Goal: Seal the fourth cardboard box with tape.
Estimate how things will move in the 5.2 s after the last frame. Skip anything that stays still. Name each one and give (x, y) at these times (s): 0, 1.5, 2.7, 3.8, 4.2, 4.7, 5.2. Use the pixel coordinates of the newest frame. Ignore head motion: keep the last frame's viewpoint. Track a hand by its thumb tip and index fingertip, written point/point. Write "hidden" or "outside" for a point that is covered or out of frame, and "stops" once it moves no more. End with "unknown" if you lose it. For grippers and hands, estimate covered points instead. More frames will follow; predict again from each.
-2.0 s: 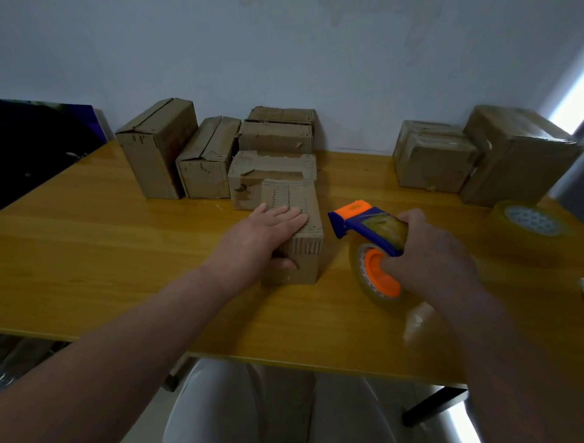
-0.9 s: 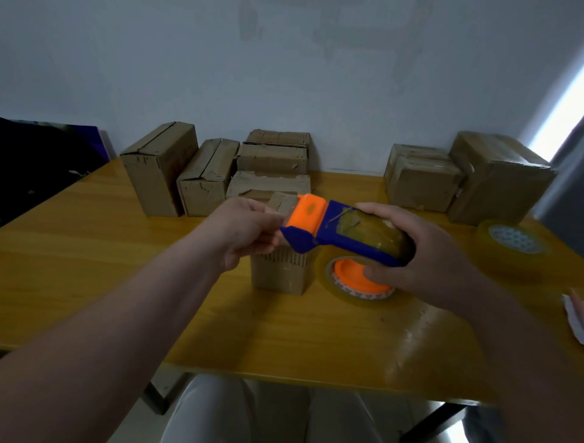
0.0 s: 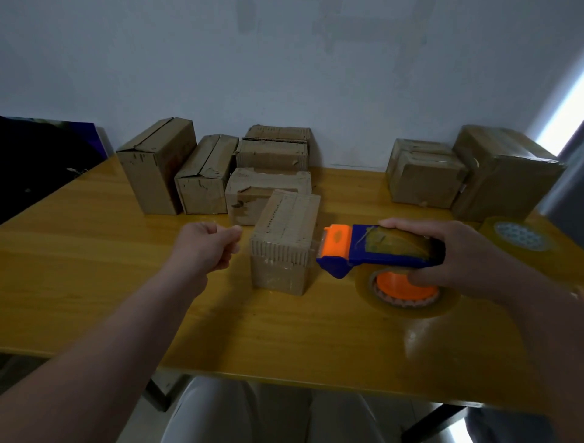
orange and blue tape dispenser: (385, 259) (361, 276) (357, 287) (347, 292) (386, 252) (385, 265) (366, 259)
left hand: (240, 227)/(237, 238) (226, 233)/(243, 245) (278, 257)/(298, 224) (265, 246)/(298, 217) (268, 246)/(300, 217) (270, 269)/(305, 239) (268, 221)/(279, 213)
right hand: (400, 279)/(376, 222) (376, 299)/(362, 238) (360, 310)/(357, 240) (347, 295)/(328, 256) (371, 262)/(392, 211) (362, 280)/(365, 236) (343, 259)/(348, 225)

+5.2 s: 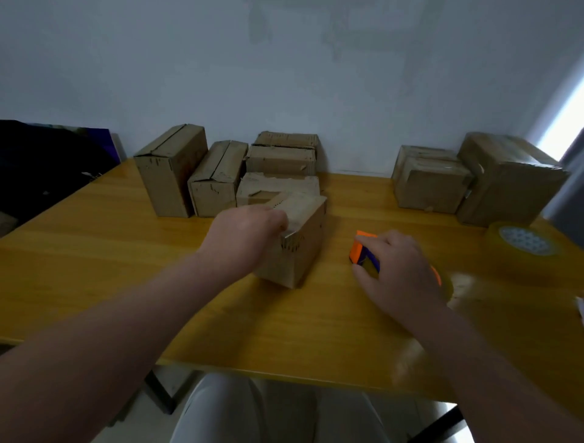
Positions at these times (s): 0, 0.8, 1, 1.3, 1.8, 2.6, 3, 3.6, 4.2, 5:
small cardboard box with ribbed edges and white label remnants: (294, 237) (316, 291) (321, 293) (328, 296) (329, 295) (332, 294) (322, 293) (321, 292) (322, 292) (329, 288)
orange and blue tape dispenser: (376, 258) (393, 283) stops
left hand: (280, 222)/(291, 215) (329, 230)/(335, 226) (344, 267)/(350, 237) (353, 286)/(357, 254) (351, 290)/(348, 259) (357, 294)/(350, 265) (337, 255)/(324, 244) (335, 252)/(340, 215) (330, 251)/(328, 257) (343, 292)/(337, 248)
right hand: (352, 260)/(356, 227) (341, 255)/(344, 225) (366, 255)/(376, 239) (372, 274)/(368, 254) (368, 259)/(361, 241) (380, 221)/(380, 257) (340, 227)/(335, 218) (349, 220)/(360, 212) (323, 215)/(330, 228) (340, 268)/(336, 228)

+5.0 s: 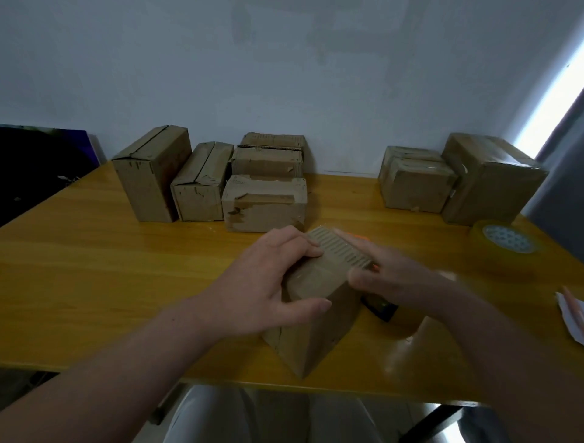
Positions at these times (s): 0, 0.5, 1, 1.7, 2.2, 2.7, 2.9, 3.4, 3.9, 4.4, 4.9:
small cardboard box with ribbed edges and white label remnants: (318, 297) (314, 300) (317, 307) (301, 269) (288, 258) (292, 250) (288, 251) stops
orange and blue tape dispenser: (383, 300) (383, 300) (383, 300) (379, 273) (364, 255) (377, 264) (384, 254) (367, 246) (393, 259) (383, 263) (367, 273)
left hand: (332, 300)/(325, 253) (329, 301)/(312, 258) (314, 287)/(307, 244) (269, 253)/(278, 211) (274, 223)/(265, 195) (270, 248)/(284, 222) (283, 227)/(283, 210) (292, 216)/(296, 224) (231, 214)/(232, 224) (239, 226)/(237, 238) (249, 245)/(248, 252)
right hand: (328, 275)/(324, 231) (332, 318)/(311, 218) (344, 317)/(322, 240) (370, 275)/(373, 248) (343, 252)/(362, 224) (374, 280)/(383, 234) (387, 280)/(391, 224) (367, 277)/(368, 207) (395, 276)/(376, 217) (389, 282)/(364, 226) (378, 295)/(361, 238)

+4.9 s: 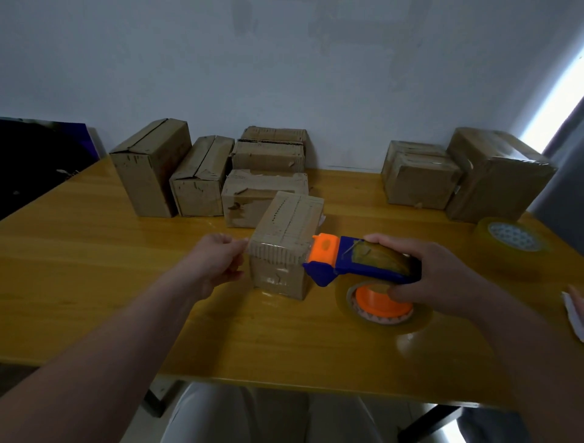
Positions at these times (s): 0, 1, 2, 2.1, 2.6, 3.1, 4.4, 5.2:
small cardboard box with ribbed edges and white label remnants: (285, 244) (285, 244) (294, 241) (295, 242) (294, 243) (292, 241) (278, 269) (306, 286)
orange and blue tape dispenser: (369, 272) (366, 278) (379, 286) (382, 290) (394, 301) (369, 298) (393, 275) (387, 277)
left hand: (248, 242)/(247, 249) (250, 222)/(246, 221) (292, 265)/(306, 227) (292, 265)/(307, 227) (287, 266)/(306, 223) (281, 259)/(308, 220) (295, 194)/(307, 203) (320, 243)/(328, 239)
right hand: (379, 294)/(363, 235) (375, 300)/(361, 238) (375, 308)/(373, 238) (378, 311)/(380, 241) (391, 314)/(370, 249) (363, 296)/(341, 252) (365, 266)/(374, 233) (356, 265)/(351, 248)

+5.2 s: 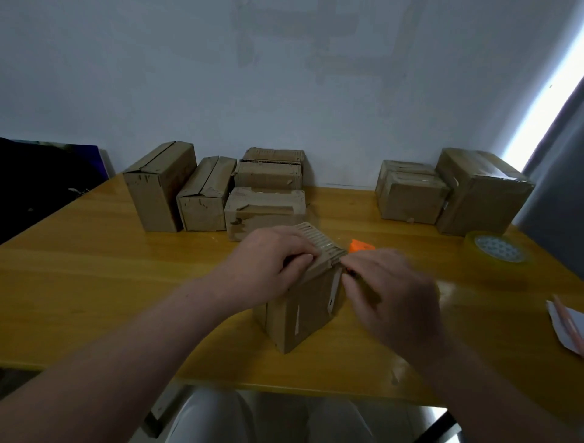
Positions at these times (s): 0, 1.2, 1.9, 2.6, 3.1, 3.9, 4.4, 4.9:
left hand: (314, 252)/(322, 249) (312, 257)/(322, 255) (308, 245)/(306, 232) (308, 243)/(314, 216) (306, 244)/(312, 235) (304, 246)/(309, 239) (298, 247)/(306, 240) (298, 248)/(301, 247)
right hand: (347, 272)/(343, 256) (334, 233)/(336, 250) (313, 227)/(307, 215) (329, 224)/(320, 210) (312, 208)/(323, 219) (332, 188)/(332, 210) (310, 302)/(302, 216) (309, 312)/(292, 220)

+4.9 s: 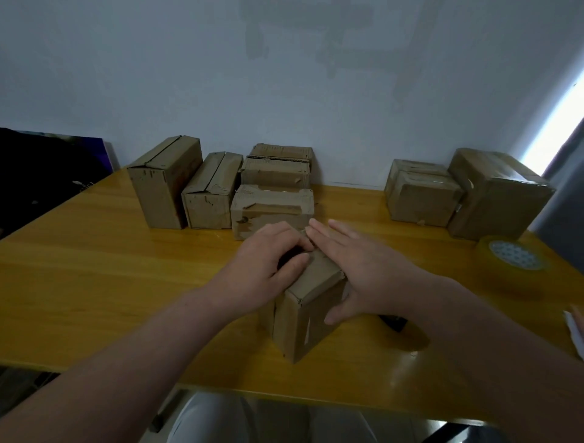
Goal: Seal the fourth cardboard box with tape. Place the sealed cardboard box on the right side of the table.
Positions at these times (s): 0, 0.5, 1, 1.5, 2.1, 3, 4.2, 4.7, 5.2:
small cardboard box with ribbed edges and white label remnants: (307, 294) (306, 298) (311, 302) (311, 302) (303, 261) (290, 263) (427, 210) (432, 210) (433, 210)
orange and blue tape dispenser: (397, 321) (397, 321) (397, 321) (397, 321) (397, 321) (397, 321) (397, 321) (397, 321) (388, 274)
cardboard box with torn surface: (273, 207) (273, 207) (273, 207) (273, 207) (273, 207) (273, 207) (289, 198) (286, 205) (289, 252)
left hand: (309, 254)/(311, 251) (311, 254)/(309, 254) (309, 252)/(309, 256) (346, 289)/(318, 252) (296, 264)/(273, 197) (251, 231)/(257, 210) (302, 218)/(304, 185) (303, 230)/(298, 193) (319, 273)/(313, 226)
right hand: (318, 320)/(302, 222) (319, 319)/(303, 224) (347, 320)/(327, 247) (347, 290)/(337, 242) (365, 252)/(368, 223) (298, 280)/(300, 214) (401, 211)/(393, 195) (398, 220)/(395, 193) (369, 265)/(378, 245)

